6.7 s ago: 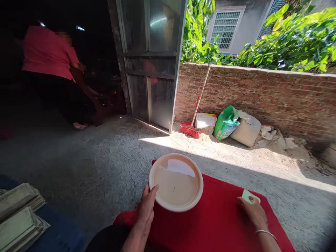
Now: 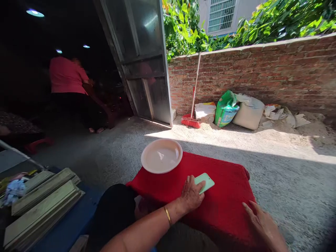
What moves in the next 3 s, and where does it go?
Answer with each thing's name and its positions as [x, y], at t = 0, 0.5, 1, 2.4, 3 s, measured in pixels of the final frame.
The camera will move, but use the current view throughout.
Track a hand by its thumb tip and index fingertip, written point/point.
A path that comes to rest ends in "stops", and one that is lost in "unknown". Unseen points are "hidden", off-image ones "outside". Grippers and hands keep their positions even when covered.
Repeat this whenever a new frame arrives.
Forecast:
light green scrub brush: [204, 183] [187, 172] [196, 170] [191, 159] [183, 177]
left hand: [204, 196]/[207, 184] [192, 183]/[191, 171] [198, 180]/[197, 170] [194, 164]/[192, 158] [183, 186]/[184, 176]

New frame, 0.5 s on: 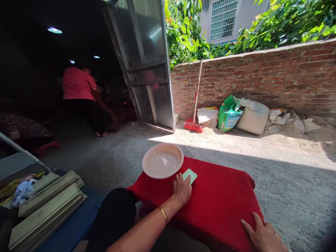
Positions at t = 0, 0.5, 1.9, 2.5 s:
light green scrub brush: [188, 178] [197, 176] [192, 164] [184, 183]
left hand: [193, 189]/[193, 177] [200, 187]/[199, 175] [195, 169]/[193, 163] [184, 192]/[186, 181]

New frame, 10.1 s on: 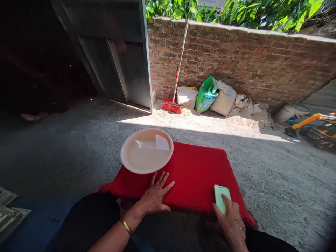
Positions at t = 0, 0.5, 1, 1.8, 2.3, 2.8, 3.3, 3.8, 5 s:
light green scrub brush: [222, 198] hidden hidden [205, 186] [185, 183] [183, 190] [193, 196] [227, 214] hidden

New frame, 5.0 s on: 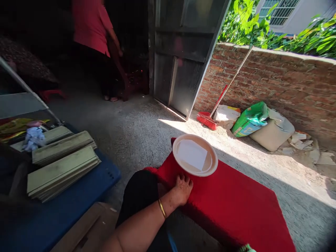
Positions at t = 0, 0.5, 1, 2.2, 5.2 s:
left hand: [186, 199]/[192, 183] [200, 213]/[208, 191] [171, 171]/[169, 169] [177, 153]/[176, 150] [179, 147]/[174, 141]

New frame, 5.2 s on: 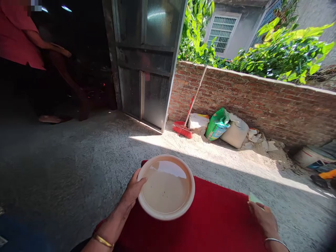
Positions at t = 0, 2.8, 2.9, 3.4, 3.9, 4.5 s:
light green scrub brush: hidden [213, 237] [225, 231] outside outside outside
left hand: [147, 177]/[142, 168] [148, 181]/[145, 174] stops

